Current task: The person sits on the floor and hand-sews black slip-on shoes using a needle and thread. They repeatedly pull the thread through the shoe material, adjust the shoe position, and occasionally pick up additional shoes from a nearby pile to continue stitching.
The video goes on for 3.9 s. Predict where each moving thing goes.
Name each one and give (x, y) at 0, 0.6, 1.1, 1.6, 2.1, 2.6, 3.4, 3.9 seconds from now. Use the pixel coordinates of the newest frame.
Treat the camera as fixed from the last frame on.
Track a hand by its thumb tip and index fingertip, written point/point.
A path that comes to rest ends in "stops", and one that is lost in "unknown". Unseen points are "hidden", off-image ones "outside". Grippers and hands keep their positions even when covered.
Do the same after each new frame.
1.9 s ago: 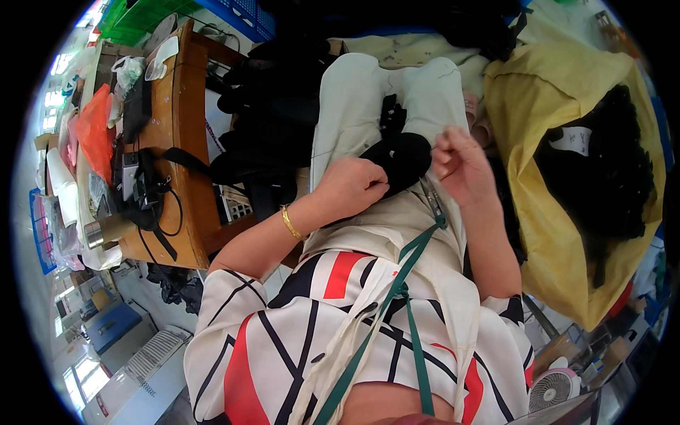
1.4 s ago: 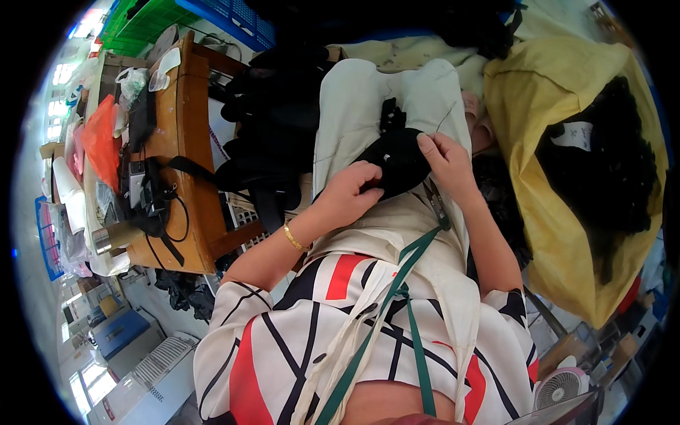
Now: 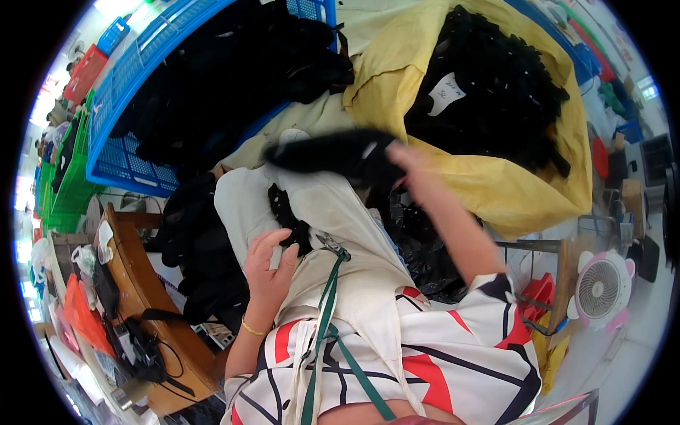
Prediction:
small black bow with rhinestone: hidden (291, 236) (291, 233) (280, 226) (285, 236) (299, 244) (293, 248) (293, 248)
sewing needle with black thread: hidden (377, 163) (329, 207) (288, 217) (295, 211) (298, 231) (300, 223) hidden
left hand: (294, 247)/(288, 235) (275, 228)/(274, 226) (286, 219)/(281, 225) (262, 225)/(268, 228) (280, 237)/(284, 238) (297, 253)/(303, 251) (292, 254)/(288, 244) (296, 256)/(292, 248)
right hand: (399, 143)/(392, 148) (384, 153)/(379, 160) (330, 200)/(329, 209) (290, 231)/(287, 218) (301, 233)/(293, 219) (298, 230)/(299, 232) (305, 246)/(299, 239) (297, 246)/(295, 237)

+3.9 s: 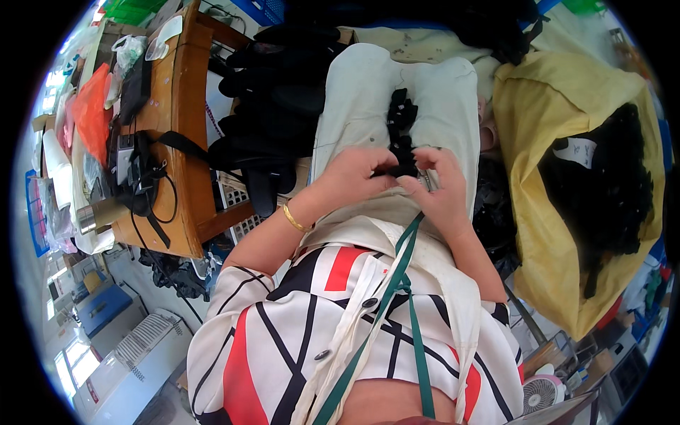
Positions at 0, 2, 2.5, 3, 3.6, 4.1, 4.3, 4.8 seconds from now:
small black bow with rhinestone: (395, 170) (398, 213) (400, 212) (400, 213) (398, 195) (388, 162) (384, 144) (417, 144)
sewing needle with black thread: hidden (405, 192) (405, 196) (405, 198) (439, 167) (469, 139) hidden hidden
left hand: (394, 181)/(395, 169) (391, 214)/(398, 201) (392, 214)/(399, 205) (392, 215)/(400, 205) (394, 202)/(398, 191) (387, 168)/(386, 162) (389, 153)/(389, 148) (260, 80)/(252, 91)
right hand: (406, 174)/(413, 164) (408, 207)/(402, 205) (414, 209)/(403, 204) (408, 209)/(402, 199) (402, 194)/(403, 192) (478, 136)/(476, 138) (420, 158)/(420, 146) (417, 146)/(418, 143)

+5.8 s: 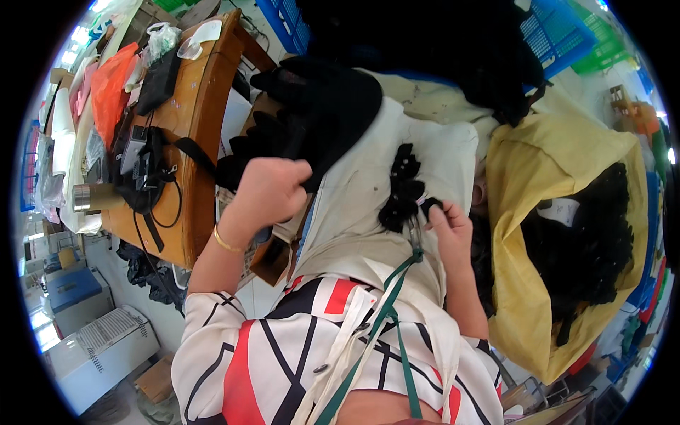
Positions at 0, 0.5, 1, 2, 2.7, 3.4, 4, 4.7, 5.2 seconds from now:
black slip-on shoe: (338, 122) (348, 191) (343, 192) (345, 193) (349, 192) (350, 192) (347, 195) (399, 178) (403, 183)
small black bow with rhinestone: (431, 207) (426, 203) (354, 215) (361, 217) (364, 215) (365, 216) (366, 219) (411, 211) (399, 203)
sewing needle with black thread: hidden hidden (366, 198) (396, 209) (376, 204) (375, 204) (374, 194) (439, 218) (451, 198)
left hand: (295, 185)/(291, 182) (356, 217)/(350, 204) (356, 199)/(360, 189) (365, 195)/(363, 190) (368, 197)/(366, 191) (368, 199)/(366, 193) (372, 200)/(371, 203) (402, 217)/(398, 205) (417, 207)/(398, 200)
right hand: (433, 207)/(429, 205) (428, 205)/(424, 204) (366, 217)/(366, 206) (405, 206)/(399, 203) (384, 218)/(379, 213) (380, 215)/(377, 211) (378, 208)/(383, 205) (426, 207)/(422, 210) (459, 196)/(453, 199)

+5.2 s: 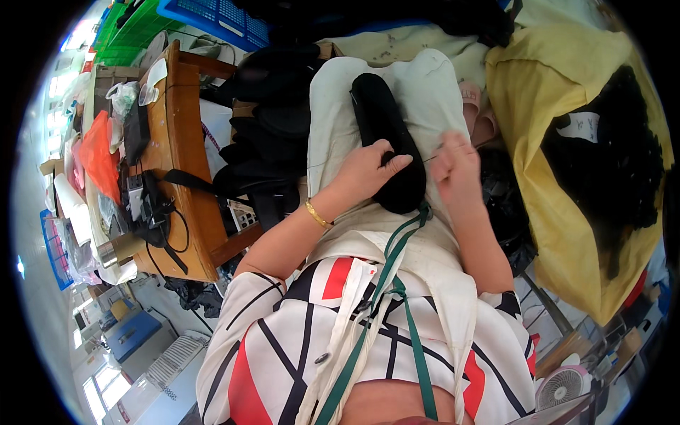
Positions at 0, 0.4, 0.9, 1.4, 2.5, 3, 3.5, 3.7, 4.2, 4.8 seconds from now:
small black bow with rhinestone: (389, 160) (374, 169) (386, 171) (386, 171) (403, 167) (393, 164) (371, 179) (378, 194) (367, 194) (369, 189)
sewing needle with black thread: (441, 140) (460, 140) (395, 170) (394, 171) (388, 161) (382, 150) (377, 175) (395, 166) (396, 181) (375, 184)
left hand: (407, 160)/(389, 157) (388, 169)/(382, 165) (376, 159)/(386, 165) (377, 160)/(387, 166) (399, 176)/(399, 175) (384, 169)/(384, 166) (379, 185)/(379, 179) (374, 198)/(375, 190) (365, 199)/(366, 190) (363, 200)/(365, 192)
right hand: (449, 135)/(443, 140) (463, 142)/(457, 140) (405, 180)/(402, 174) (406, 180)/(401, 173) (407, 183)/(397, 161) (395, 171)/(389, 160) (381, 176)/(386, 173) (397, 164)/(398, 169) (404, 183)/(399, 184) (389, 191)/(383, 185)

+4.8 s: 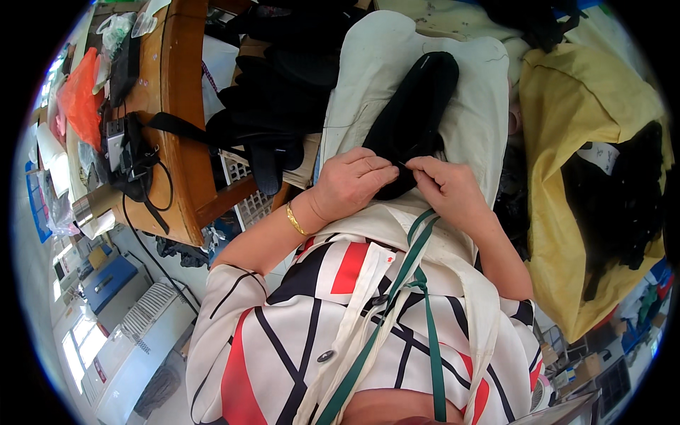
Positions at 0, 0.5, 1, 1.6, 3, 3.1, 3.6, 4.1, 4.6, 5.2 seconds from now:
small black bow with rhinestone: (397, 168) (395, 171) (386, 168) (395, 174) (394, 168) (394, 168) (390, 172) (391, 179) (391, 167) (388, 158)
sewing needle with black thread: (404, 164) (401, 162) (382, 147) (449, 102) (394, 160) (394, 159) (385, 151) (384, 129) (407, 104) (408, 84)
left hand: (387, 178)/(394, 172) (392, 180)/(393, 171) (379, 180)/(393, 170) (389, 172)/(393, 166) (386, 172)/(385, 164) (386, 173)/(386, 164) (384, 175)/(390, 164) (381, 177)/(391, 167) (384, 172)/(387, 161) (386, 166)/(382, 158)
right hand: (419, 176)/(413, 166) (410, 166)/(408, 157) (400, 152)/(397, 144) (450, 114)/(442, 121) (404, 173)/(409, 174) (404, 172)/(409, 173) (401, 159)/(403, 150) (391, 133)/(395, 134) (417, 103)/(412, 114) (416, 91)/(412, 98)

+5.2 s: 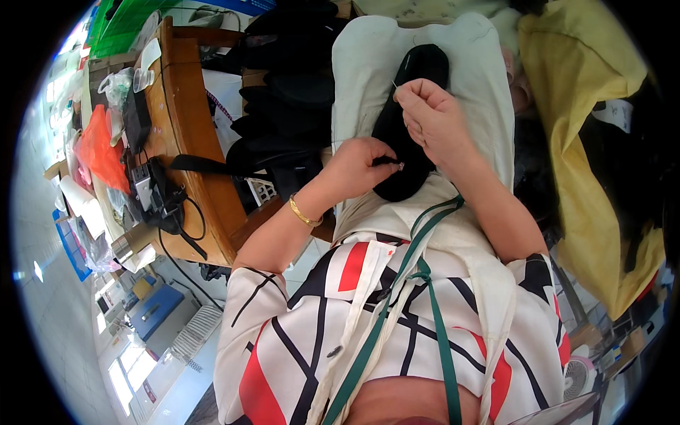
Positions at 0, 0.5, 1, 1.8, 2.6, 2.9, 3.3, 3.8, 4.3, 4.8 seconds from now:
black slip-on shoe: (402, 127) (383, 130) (293, 123) (335, 126) (360, 118) (365, 121) (360, 118) (353, 119) (353, 119) (352, 125)
small black bow with rhinestone: (390, 163) (402, 167) (402, 167) (334, 99) (343, 90) (338, 94) (336, 94) (339, 101) stops
sewing needle with black thread: (395, 86) (393, 108) (355, 80) (363, 100) (396, 111) (369, 88) (362, 94) (361, 98) (363, 97) (358, 88)
left hand: (396, 169)/(391, 161) (382, 178)/(359, 164) (290, 81)/(296, 66) (337, 74)/(335, 98) (369, 84)/(341, 88) (348, 88)/(347, 93) (344, 86)/(345, 94) (343, 89)/(345, 98) (346, 89)/(348, 97) (349, 88)/(351, 95)
right hand: (404, 91)/(403, 98) (410, 128)/(407, 120) (357, 112)/(375, 105) (364, 104)/(385, 110) (393, 128)/(395, 128) (383, 102)/(382, 104) (378, 102)/(377, 99) (375, 104)/(374, 99) (373, 101)/(373, 97) (366, 89)/(369, 84)

